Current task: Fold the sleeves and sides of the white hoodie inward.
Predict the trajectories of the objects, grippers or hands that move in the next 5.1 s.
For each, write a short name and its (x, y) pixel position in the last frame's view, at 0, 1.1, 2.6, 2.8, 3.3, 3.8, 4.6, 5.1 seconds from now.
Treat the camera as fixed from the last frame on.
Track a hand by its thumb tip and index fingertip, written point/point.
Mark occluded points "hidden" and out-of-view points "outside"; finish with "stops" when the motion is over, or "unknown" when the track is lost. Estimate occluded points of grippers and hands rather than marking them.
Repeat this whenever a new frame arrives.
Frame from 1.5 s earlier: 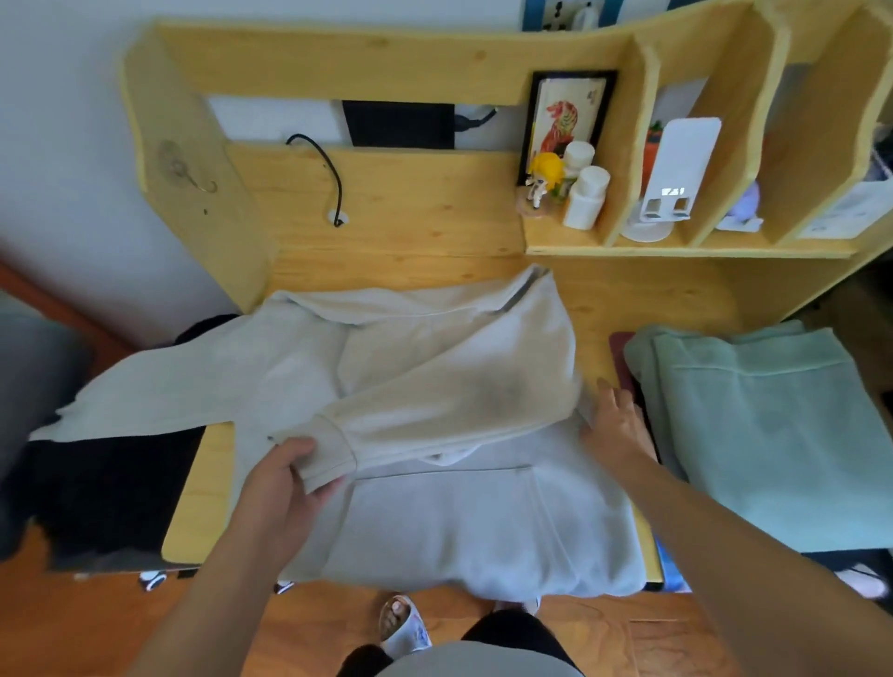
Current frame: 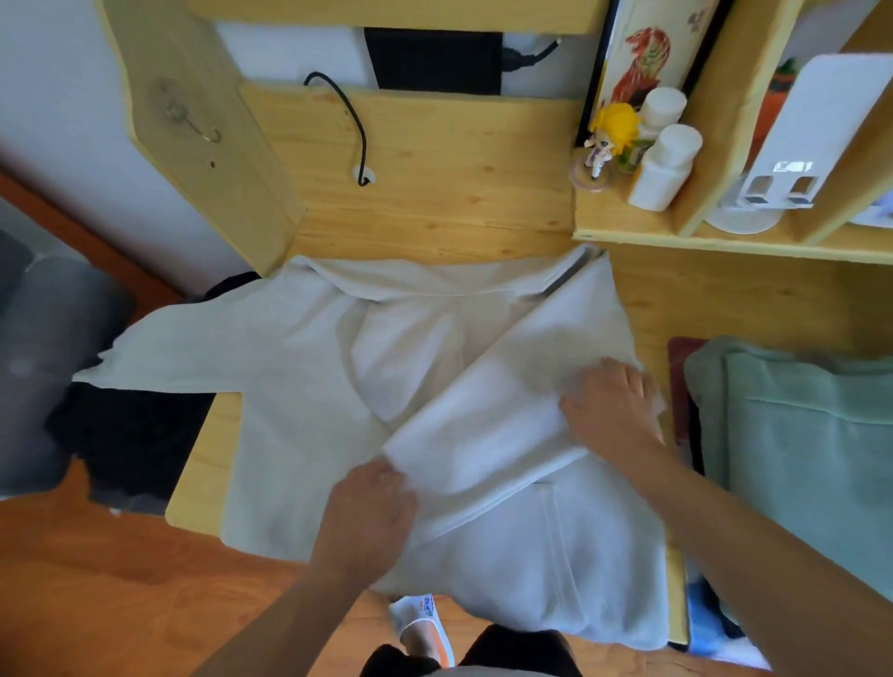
white hoodie: (440, 426) (441, 391) (358, 365) (354, 364) (343, 349) (234, 338) (423, 395) (441, 399)
left hand: (405, 500)/(402, 491) (416, 308)/(419, 280) (75, 316)/(84, 302) (29, 310)/(64, 297) (41, 273)/(55, 268) (184, 270)/(173, 234) (318, 259)/(310, 264) (367, 284)/(362, 251)
right hand: (569, 396)/(586, 374) (498, 348)/(527, 317) (350, 253)/(354, 251) (356, 264)/(351, 260) (322, 259)/(337, 228) (347, 233)/(340, 248) (530, 355)/(535, 346) (541, 390)/(599, 400)

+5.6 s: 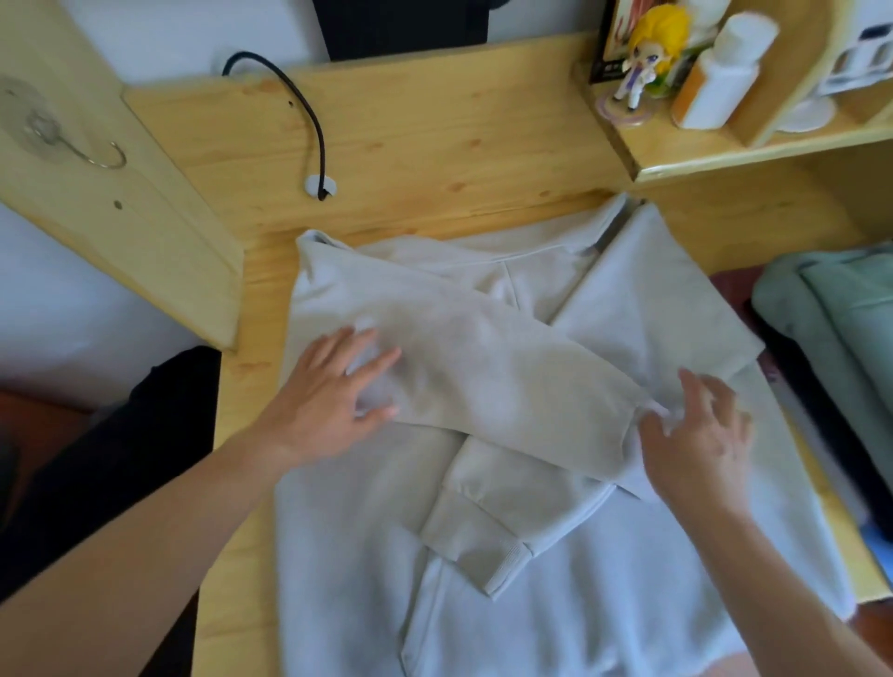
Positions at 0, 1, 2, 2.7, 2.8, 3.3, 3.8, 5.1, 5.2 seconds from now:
white hoodie: (523, 440) (509, 438) (492, 422) (487, 425) (486, 426) (491, 429) (487, 422) (537, 448) (544, 440)
left hand: (390, 406)/(389, 353) (333, 273)/(371, 239) (311, 257)/(307, 237) (300, 319)/(290, 317) (272, 314)/(271, 309) (263, 321)/(257, 318) (343, 298)/(317, 270) (419, 533)/(389, 520) (390, 589)/(334, 570)
right hand: (649, 421)/(681, 379) (531, 350)/(537, 340) (507, 339)/(503, 342) (501, 340)/(496, 343) (500, 330)/(492, 332) (498, 341)/(491, 330) (512, 344)/(522, 306) (657, 459)/(653, 439) (647, 463)/(638, 414)

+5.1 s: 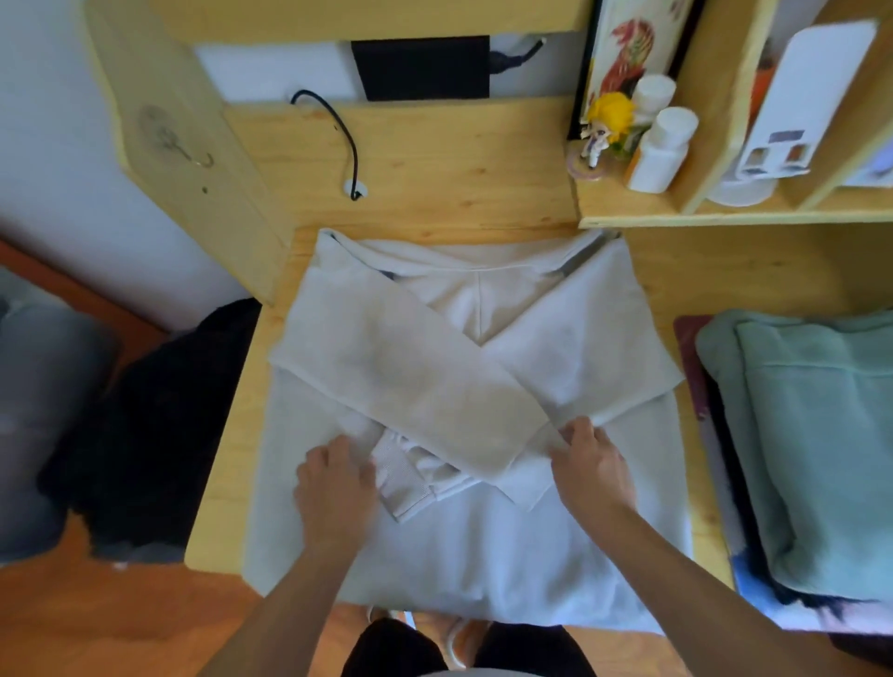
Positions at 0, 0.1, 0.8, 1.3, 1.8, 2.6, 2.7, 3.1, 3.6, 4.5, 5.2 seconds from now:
white hoodie: (472, 426) (475, 420) (465, 419) (436, 443) (384, 460) (451, 419) (457, 416) (482, 429) (498, 422) (496, 400) (511, 421)
left hand: (367, 467)/(350, 453) (336, 499)/(301, 476) (388, 481)/(368, 446) (261, 568)/(241, 578) (255, 566)/(266, 581) (319, 297)/(321, 305) (327, 299)/(333, 296) (486, 297)/(474, 262) (450, 311)/(461, 281) (472, 378)/(493, 338) (478, 417)/(491, 376)
right hand: (562, 456)/(566, 440) (546, 453)/(549, 415) (497, 446)/(507, 430) (353, 591)/(358, 562) (286, 624)/(296, 597) (384, 593)/(363, 582) (392, 602)/(372, 589) (474, 650)/(472, 624) (496, 588)/(484, 604) (432, 527)/(464, 497) (624, 663)/(634, 618)

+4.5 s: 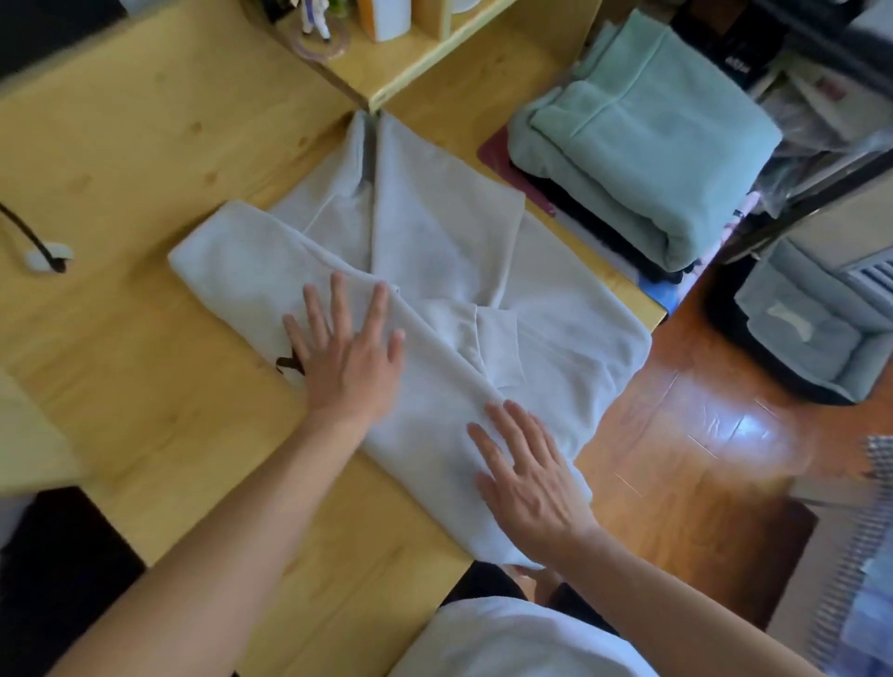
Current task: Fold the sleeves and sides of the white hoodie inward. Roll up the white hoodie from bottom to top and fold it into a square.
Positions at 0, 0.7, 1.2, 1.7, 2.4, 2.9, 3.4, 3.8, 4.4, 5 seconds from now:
white hoodie: (433, 328) (450, 336) (457, 334) (388, 393) (407, 402) (411, 403) (411, 406) (409, 405) (444, 442) (431, 422)
left hand: (396, 330)/(378, 283) (425, 357)/(402, 316) (469, 381)/(419, 372) (326, 437)/(307, 384) outside (488, 585)/(460, 528) (409, 645)/(371, 608) outside/(351, 603) (292, 647)/(299, 658) (304, 642)/(272, 632)
right hand: (483, 467)/(481, 422) (651, 402)/(630, 373) (633, 346)/(645, 348) (506, 364)/(479, 347) (560, 504)/(536, 427) (595, 463)/(540, 401) (567, 442)/(524, 406) (608, 383)/(536, 362) (545, 330)/(528, 324) (506, 325)/(498, 324)

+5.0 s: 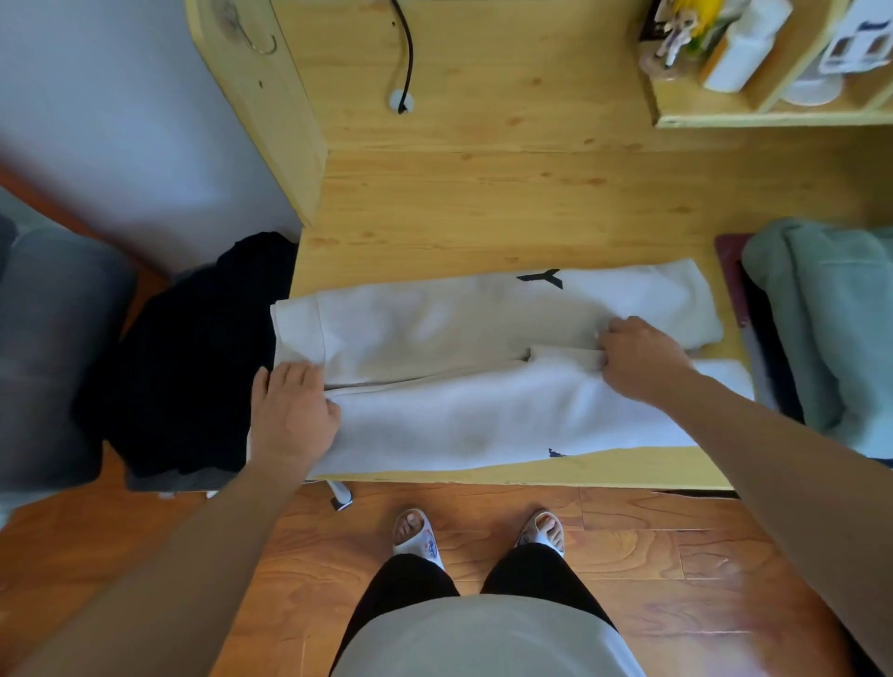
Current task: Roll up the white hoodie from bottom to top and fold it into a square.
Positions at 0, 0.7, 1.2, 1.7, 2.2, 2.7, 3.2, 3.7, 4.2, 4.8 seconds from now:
white hoodie: (502, 366) (497, 367) (511, 361) (556, 363) (527, 361) (519, 362) (512, 358) (497, 362) (499, 356) (510, 357)
left hand: (315, 405)/(307, 383) (492, 372)/(488, 370) (521, 388)/(525, 347) (552, 408)/(541, 414) (525, 358)/(518, 367) (510, 362)/(495, 362) (297, 367)/(288, 389) (474, 400)/(475, 360) (357, 391)/(352, 352) (305, 380)/(271, 399)
right hand: (619, 357)/(613, 354) (689, 376)/(702, 379) (697, 368)/(687, 355) (737, 348)/(734, 366) (644, 361)/(643, 356) (541, 380)/(535, 358) (547, 354)/(550, 362) (545, 342)/(545, 346) (507, 376)/(520, 335) (506, 376)/(522, 339)

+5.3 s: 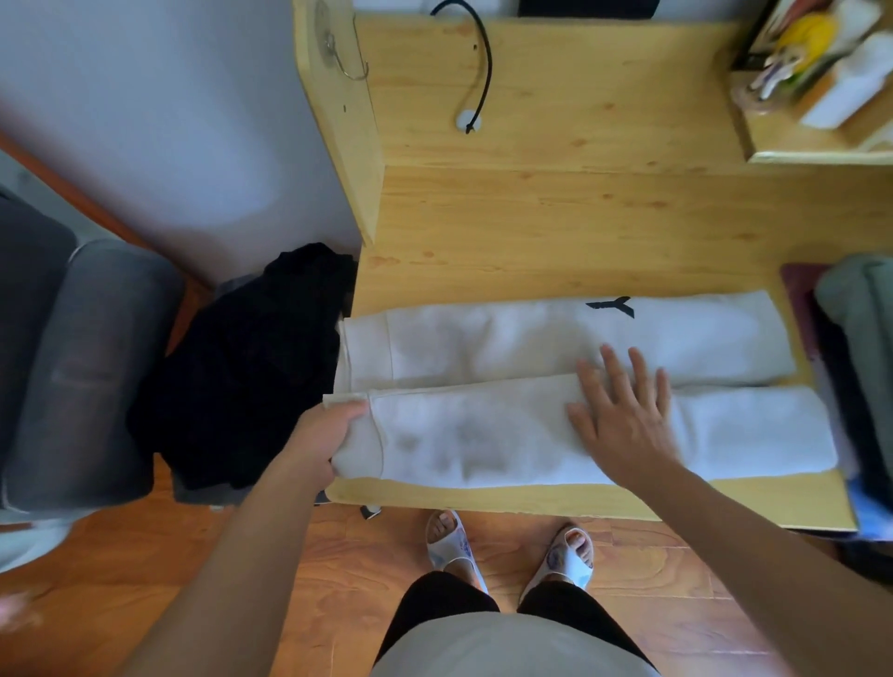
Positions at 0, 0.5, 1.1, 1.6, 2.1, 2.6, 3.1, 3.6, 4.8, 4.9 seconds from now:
white hoodie: (572, 388) (620, 387) (684, 372) (675, 384) (667, 382) (691, 380) (682, 386) (681, 387) (653, 409) (654, 409)
left hand: (372, 408)/(370, 408) (475, 337)/(471, 309) (780, 370)/(740, 322) (780, 459)/(767, 394) (611, 467)/(573, 431) (609, 475)/(598, 462) (648, 469)/(685, 403) (676, 465)/(699, 411) (612, 460)/(556, 438) (629, 471)/(589, 462)
right hand: (578, 407)/(589, 368) (573, 393)/(576, 355) (736, 412)/(695, 375) (727, 380)/(737, 392) (717, 386)/(728, 387) (782, 392)/(787, 395) (777, 411)/(780, 420) (692, 337)/(689, 296) (724, 431)/(756, 397) (726, 440)/(747, 427)

